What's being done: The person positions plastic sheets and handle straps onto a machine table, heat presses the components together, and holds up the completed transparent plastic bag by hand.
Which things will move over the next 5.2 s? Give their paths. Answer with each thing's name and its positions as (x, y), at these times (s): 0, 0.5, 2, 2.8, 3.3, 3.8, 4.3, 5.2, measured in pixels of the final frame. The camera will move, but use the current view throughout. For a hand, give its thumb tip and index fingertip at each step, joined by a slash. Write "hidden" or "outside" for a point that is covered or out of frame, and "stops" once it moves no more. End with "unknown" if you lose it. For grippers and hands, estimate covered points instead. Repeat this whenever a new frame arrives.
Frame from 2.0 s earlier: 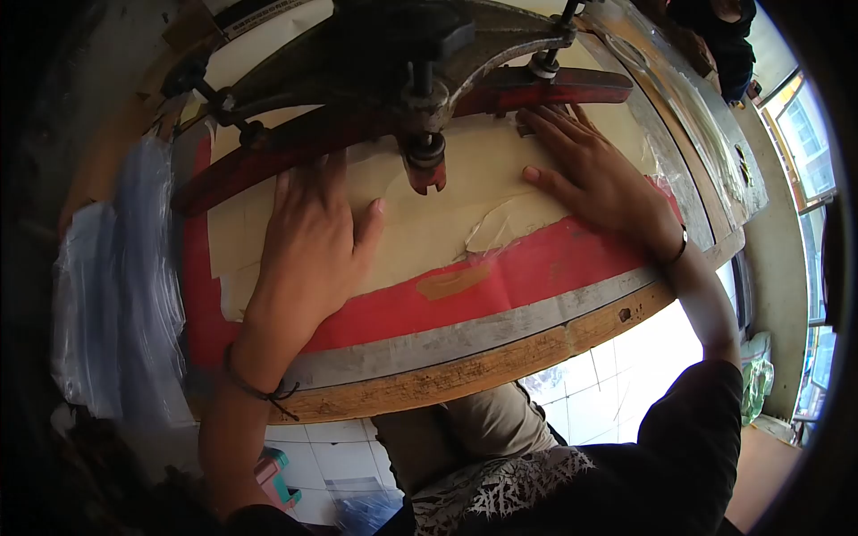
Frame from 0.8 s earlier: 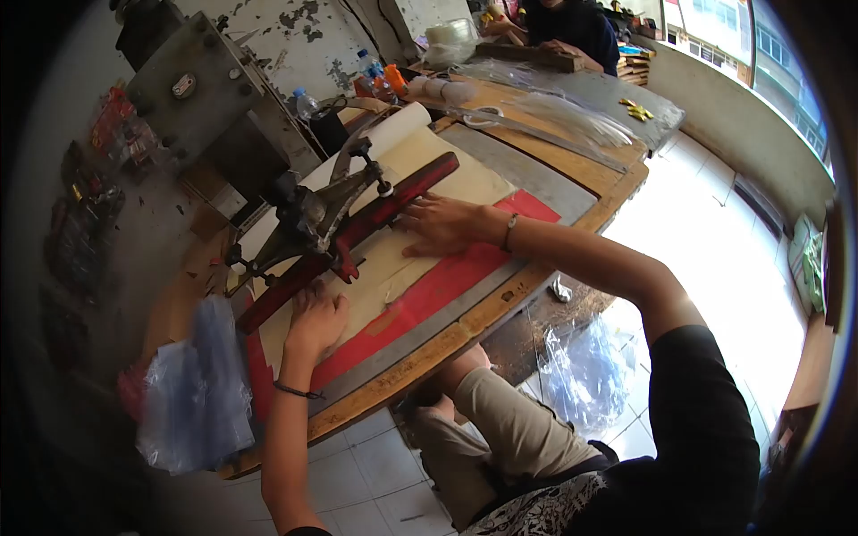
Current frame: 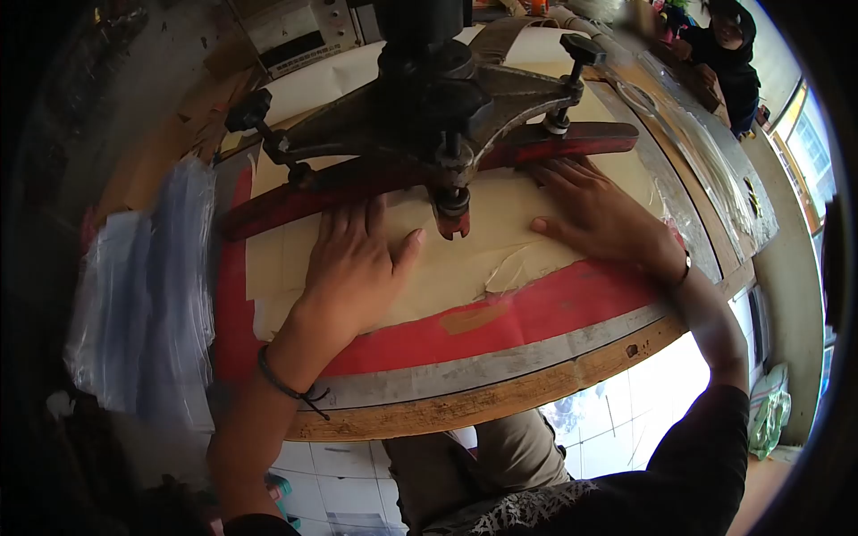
clear plastic handle strap: (463, 181) (476, 179) (459, 187) (448, 190) (448, 180) (449, 183) (443, 192) (436, 181)
left hand: (415, 237)/(373, 195) (413, 242)/(380, 194) (414, 249)/(351, 221) (408, 278)/(340, 197) (407, 277)/(343, 205) (408, 279)/(343, 203) (406, 277)/(342, 206) (458, 242)/(422, 221)
right hand: (537, 224)/(535, 163) (562, 234)/(551, 170) (573, 208)/(560, 168) (568, 203)/(554, 164) (567, 207)/(557, 169) (570, 210)/(561, 171) (570, 206)/(556, 170) (559, 202)/(540, 171)

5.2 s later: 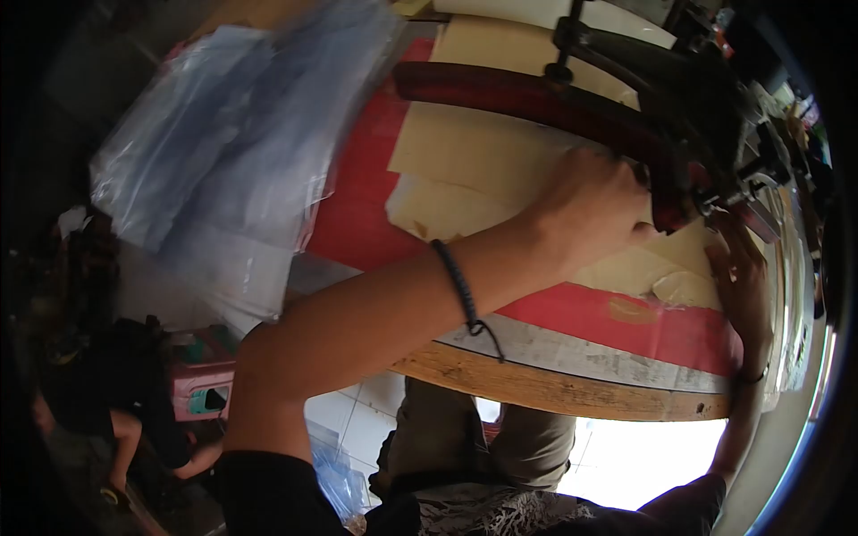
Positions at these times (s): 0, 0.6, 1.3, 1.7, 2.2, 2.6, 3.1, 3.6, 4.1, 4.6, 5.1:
clear plastic handle strap: (641, 166) hidden hidden hidden (633, 175) (639, 180) (656, 191) (664, 187) (656, 184) (665, 187) (665, 188)
left hand: (651, 235)/(624, 195) (628, 235)/(602, 228) (598, 234)/(586, 236) (609, 223)/(593, 228) (606, 228)/(599, 230) (630, 234)/(618, 185) (637, 232)/(601, 220) (639, 230)/(603, 215) (636, 236)/(627, 178) stops
right hand: (715, 250)/(715, 215) (717, 252)/(717, 218) (722, 251)/(720, 220) (723, 250)/(721, 217) (721, 256)/(721, 221) (719, 260)/(717, 230) (676, 238)/(679, 199) (678, 238)/(676, 199) (698, 258)/(703, 213) (702, 255)/(714, 220) (706, 263)/(715, 224)

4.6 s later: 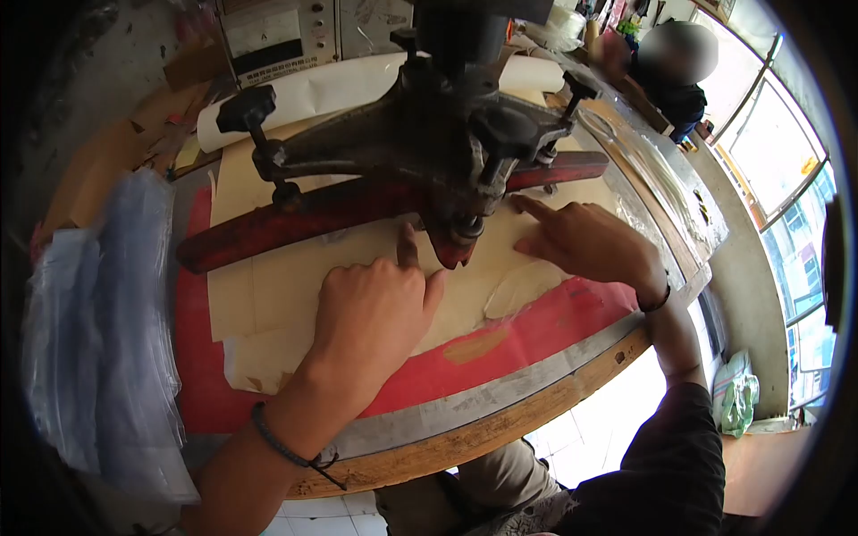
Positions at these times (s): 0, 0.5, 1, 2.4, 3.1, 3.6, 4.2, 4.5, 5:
left hand: (438, 279)/(404, 229) (440, 282)/(404, 231) (436, 281)/(402, 234) (437, 279)/(401, 232) (439, 280)/(403, 232) (436, 280)/(404, 237) (419, 297)/(352, 266) (401, 289)/(337, 247) (405, 283)/(334, 239)
right hand: (522, 245)/(524, 201) (530, 249)/(526, 204) (532, 248)/(523, 202) (531, 245)/(522, 202) (543, 243)/(553, 191) (535, 242)/(545, 192) stops

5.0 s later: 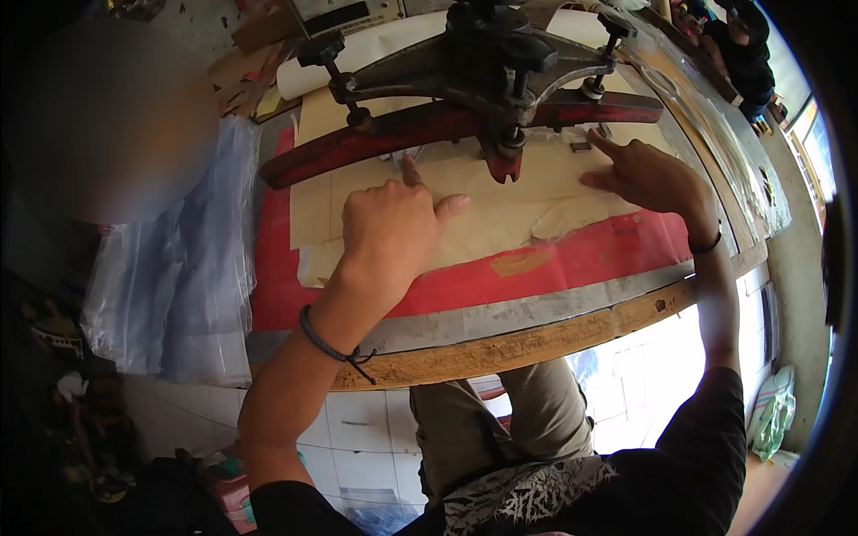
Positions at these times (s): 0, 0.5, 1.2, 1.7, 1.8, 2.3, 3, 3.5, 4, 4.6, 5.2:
left hand: (462, 202)/(403, 165) (472, 201)/(432, 161) (473, 201)/(435, 164) (470, 198)/(431, 162) (471, 199)/(431, 164) (469, 198)/(432, 165) (470, 200)/(430, 166) (467, 198)/(420, 161) stops
right hand: (587, 177)/(598, 136) (590, 177)/(600, 139) (590, 180)/(581, 136) (605, 183)/(604, 139) (605, 182)/(604, 139) (605, 182)/(604, 139) (602, 178)/(603, 133) stops

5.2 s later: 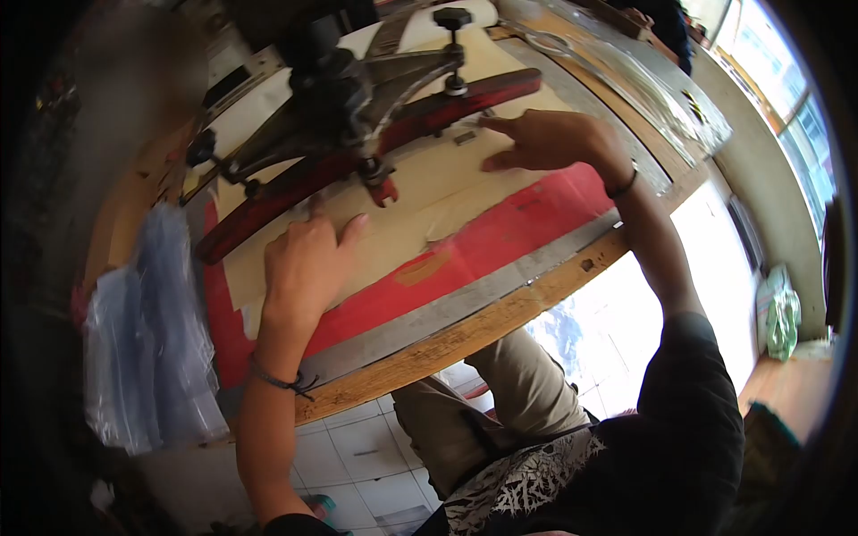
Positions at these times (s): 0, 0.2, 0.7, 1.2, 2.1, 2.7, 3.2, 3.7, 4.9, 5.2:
left hand: (360, 222)/(313, 199) (359, 220)/(313, 195) (363, 218)/(322, 197) (362, 219)/(317, 195) (358, 225)/(317, 236) (356, 227)/(310, 209) (354, 225)/(308, 208) stops

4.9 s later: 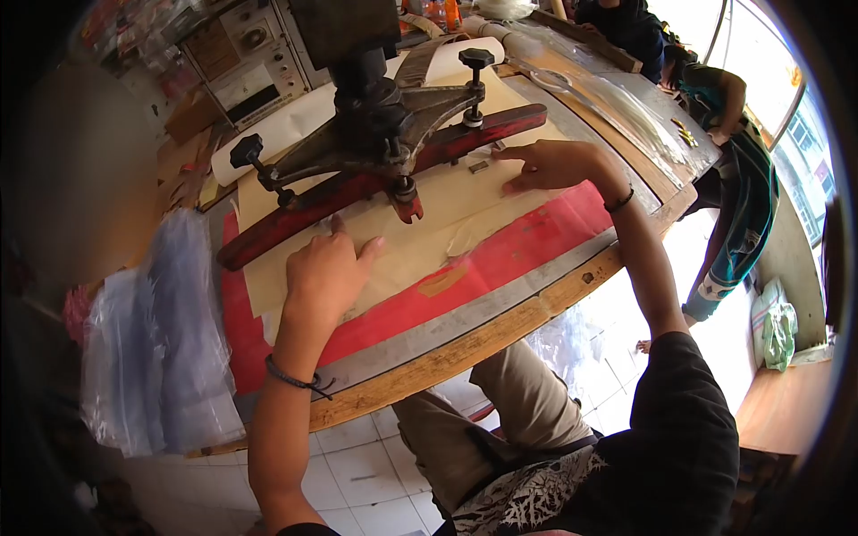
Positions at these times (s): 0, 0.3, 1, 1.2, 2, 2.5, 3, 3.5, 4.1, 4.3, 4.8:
left hand: (377, 244)/(332, 218) (377, 242)/(331, 219) (376, 242)/(330, 220) (378, 243)/(330, 223) (376, 243)/(333, 226) (376, 246)/(340, 255) (378, 248)/(338, 238) (370, 248)/(340, 249) (366, 245)/(339, 237) stops
right hand: (507, 192)/(493, 153) (506, 193)/(492, 153) (508, 191)/(492, 151) (509, 190)/(492, 152) (508, 190)/(497, 153) (507, 190)/(497, 154) (519, 198)/(512, 172) (496, 186)/(499, 160) stops

